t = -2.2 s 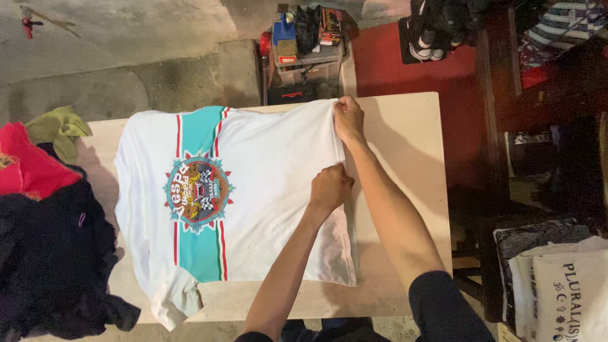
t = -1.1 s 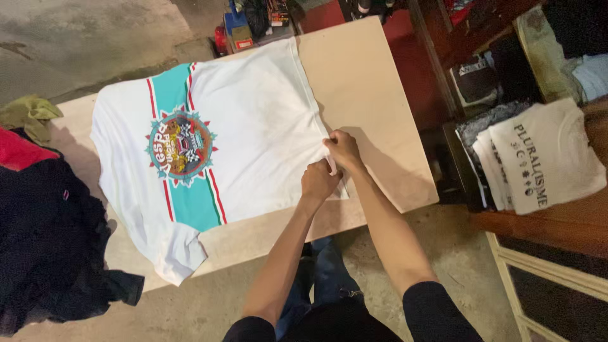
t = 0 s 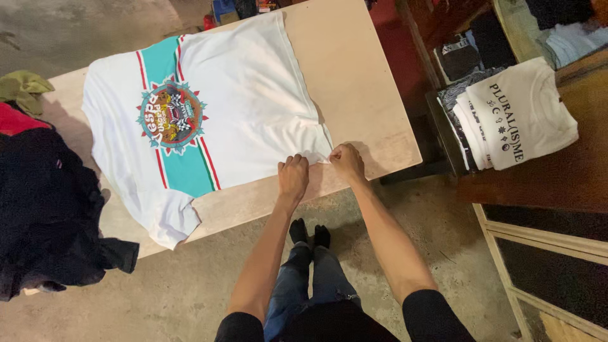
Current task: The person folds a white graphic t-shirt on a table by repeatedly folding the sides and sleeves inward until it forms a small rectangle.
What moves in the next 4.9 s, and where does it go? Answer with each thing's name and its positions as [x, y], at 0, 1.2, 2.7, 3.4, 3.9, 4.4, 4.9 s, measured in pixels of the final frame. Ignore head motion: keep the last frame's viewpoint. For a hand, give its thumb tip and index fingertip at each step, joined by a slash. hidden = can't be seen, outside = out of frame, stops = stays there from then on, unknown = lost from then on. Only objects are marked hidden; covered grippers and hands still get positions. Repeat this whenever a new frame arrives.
white graphic t-shirt with teal stripe: [207, 114] [195, 125] [215, 130] [208, 123] [208, 123] [198, 118] [203, 123]
left hand: [303, 166]/[304, 167] [212, 198]/[208, 197] [126, 192]/[115, 185] [163, 186]/[157, 185] [231, 208]/[226, 195] [196, 201]/[196, 194] [187, 198]/[189, 195]
right hand: [330, 158]/[334, 157] [259, 163]/[258, 154] [97, 130]/[91, 123] [201, 138]/[198, 135] [283, 188]/[278, 178] [309, 172]/[304, 163] [310, 160]/[312, 158]

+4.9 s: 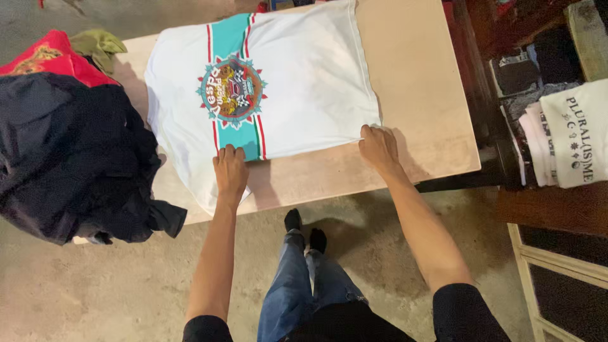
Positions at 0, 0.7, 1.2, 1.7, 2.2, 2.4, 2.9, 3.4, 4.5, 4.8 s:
white graphic t-shirt with teal stripe: [261, 90] [261, 78] [258, 77] [258, 82] [246, 81] [246, 82] [251, 85] [253, 85] [258, 81] [261, 77]
left hand: [239, 160]/[241, 157] [213, 135]/[218, 127] [220, 96]/[219, 99] [176, 129]/[175, 119] [188, 156]/[175, 148] [169, 140]/[163, 140] [184, 149]/[175, 140] [175, 143]/[173, 142] [172, 134]/[167, 124] [194, 91]/[187, 86]
right hand: [364, 139]/[366, 137] [372, 97]/[372, 92] [373, 79]/[375, 73] [259, 116]/[253, 108] [201, 138]/[205, 129] [188, 96]/[192, 90] [203, 96]/[215, 76] [227, 66]/[230, 66] [235, 79]/[239, 64] [232, 83]/[243, 74]

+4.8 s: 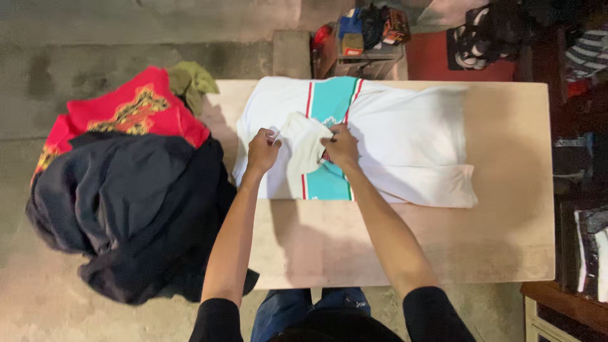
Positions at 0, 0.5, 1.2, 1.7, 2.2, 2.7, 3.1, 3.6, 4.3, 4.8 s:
left hand: [280, 142]/[272, 133] [298, 129]/[293, 132] [276, 116]/[272, 109] [329, 113]/[331, 110] [406, 111]/[405, 95] [423, 109]/[424, 100] [428, 108]/[426, 103] [432, 110]/[430, 100] [327, 102]/[327, 94] [337, 101]/[331, 90]
right hand: [322, 142]/[333, 133] [323, 140]/[324, 127] [337, 137]/[338, 131] [406, 136]/[405, 133] [444, 115]/[446, 104] [442, 98]/[440, 98] [450, 101]/[452, 91] [461, 99]/[461, 99] [455, 94]/[456, 94] [458, 99]/[459, 97]

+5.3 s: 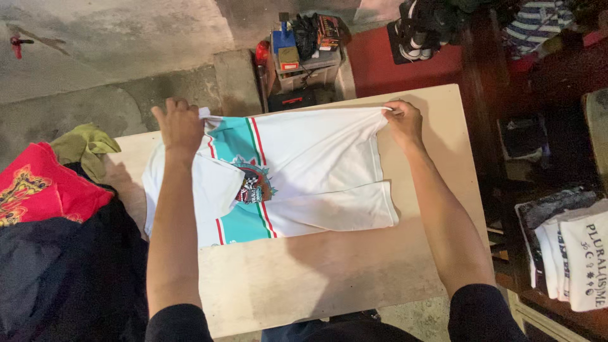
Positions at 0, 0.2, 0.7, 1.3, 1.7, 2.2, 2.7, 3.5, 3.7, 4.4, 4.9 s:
white graphic t-shirt with teal stripe: [269, 176] [268, 177] [268, 195] [266, 200] [270, 197] [253, 206] [261, 200] [259, 201] [262, 199] stops
left hand: [199, 118]/[193, 114] [200, 121]/[191, 117] [189, 194]/[188, 187] [216, 217]/[212, 207] [178, 185]/[164, 177] [175, 193]/[167, 206] [194, 212]/[193, 210] [194, 213]/[179, 208] [200, 232]/[186, 221] [164, 162]/[161, 162] [175, 217]/[170, 220]
right hand: [386, 110]/[386, 106] [378, 115]/[381, 111] [384, 163]/[385, 159] [387, 168]/[381, 166] [247, 197]/[242, 192] [210, 214]/[205, 206] [233, 211]/[229, 206] [223, 219]/[219, 207] [230, 238]/[223, 218] [235, 228]/[224, 217] [229, 231]/[221, 218]

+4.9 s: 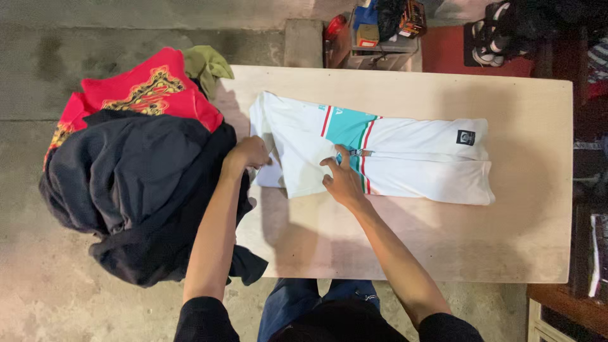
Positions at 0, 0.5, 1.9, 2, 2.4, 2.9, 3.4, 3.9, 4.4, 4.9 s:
white graphic t-shirt with teal stripe: [367, 154] [368, 155] [367, 152] [370, 150] [374, 153] [366, 153] [367, 153] [351, 153] [327, 152] [327, 151]
left hand: [265, 159]/[259, 161] [280, 176]/[286, 156] [280, 165]/[276, 165] [278, 162]/[273, 162] [358, 155]/[353, 151] [470, 208]/[476, 186] [474, 198]/[480, 187] [417, 182]/[416, 176] [329, 186]/[315, 162] [343, 168]/[326, 159]
right hand: [327, 179]/[323, 165] [330, 187]/[324, 175] [339, 183]/[336, 163] [345, 179]/[343, 162] [428, 164]/[428, 156] [470, 153]/[472, 148] [460, 150]/[463, 143] [421, 133]/[435, 114] [339, 145]/[342, 143] [395, 140]/[401, 132]

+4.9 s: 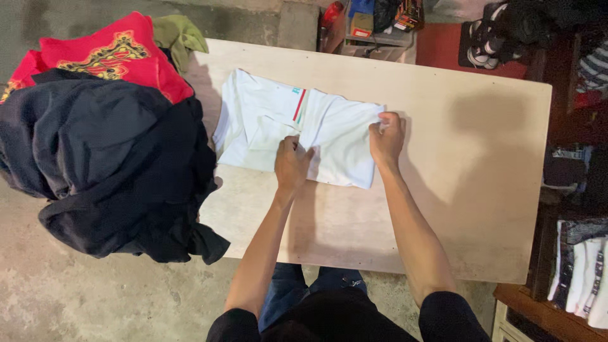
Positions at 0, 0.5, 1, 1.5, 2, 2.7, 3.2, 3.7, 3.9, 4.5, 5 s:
white graphic t-shirt with teal stripe: [299, 131] [296, 130] [299, 131] [298, 131] [297, 126] [293, 132] [308, 130] [360, 149] [348, 143] [331, 141] [330, 142]
left hand: [314, 149]/[297, 139] [295, 131]/[290, 127] [316, 93]/[306, 91] [299, 88]/[296, 93] [301, 126]/[292, 125] [363, 183]/[359, 168] [364, 176]/[361, 166] [407, 184]/[401, 170] [373, 172]/[355, 142] [303, 134]/[298, 128] [316, 140]/[313, 114]
right hand: [371, 126]/[378, 118] [356, 145]/[367, 136] [372, 119]/[379, 104] [374, 114]/[381, 108] [360, 146]/[371, 140] [365, 138]/[371, 131] [371, 134]/[377, 116] [412, 130]/[421, 107] [366, 123]/[379, 99] [331, 142]/[331, 120] [329, 145]/[330, 117]

